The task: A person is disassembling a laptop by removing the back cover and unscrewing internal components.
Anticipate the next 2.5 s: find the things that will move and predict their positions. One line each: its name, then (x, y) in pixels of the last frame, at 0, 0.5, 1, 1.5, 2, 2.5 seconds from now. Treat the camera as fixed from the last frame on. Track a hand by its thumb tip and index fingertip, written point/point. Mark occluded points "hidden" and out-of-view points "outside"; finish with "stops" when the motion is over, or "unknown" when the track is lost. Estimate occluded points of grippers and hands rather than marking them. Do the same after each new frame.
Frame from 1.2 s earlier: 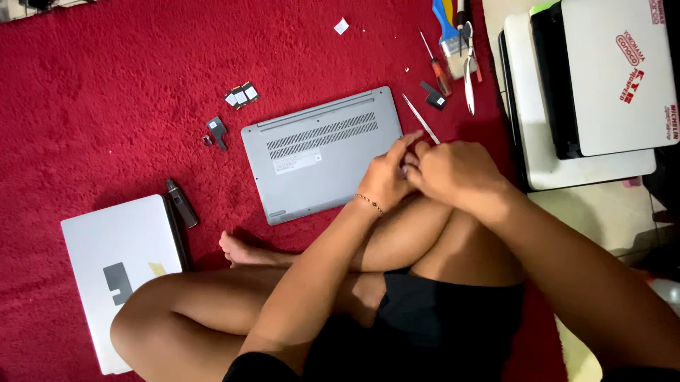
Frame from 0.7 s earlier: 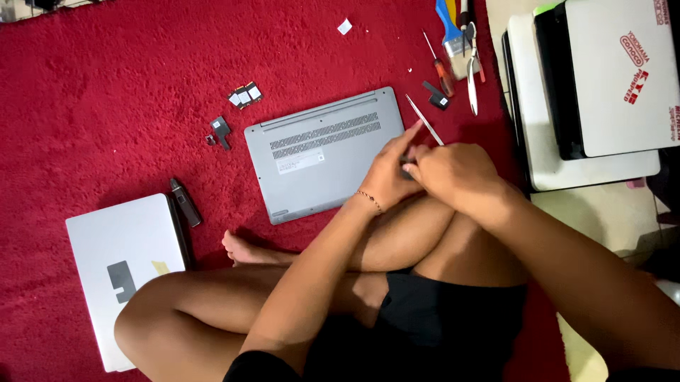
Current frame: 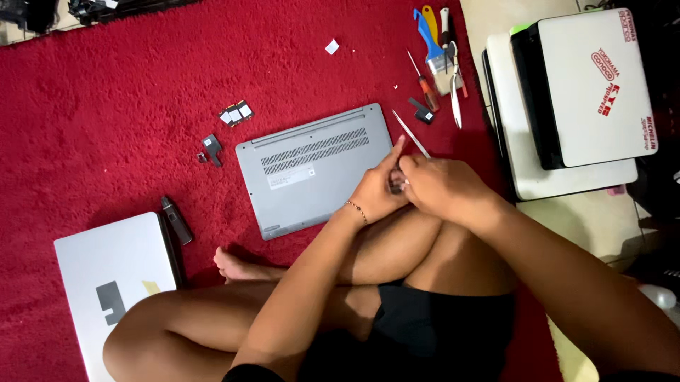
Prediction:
silver precision screwdriver: (399, 183) (400, 186) (437, 167) (463, 151) (447, 158) hidden
left hand: (412, 196)/(405, 139) (405, 196)/(406, 152) (343, 201)/(341, 181) (274, 190)/(254, 187) (264, 185)/(249, 181) (192, 176)/(214, 177)
right hand: (408, 188)/(412, 173) (401, 193)/(405, 164) (434, 167)/(446, 163) (471, 164)/(478, 159) (375, 151)/(397, 148) (439, 114)/(413, 122)

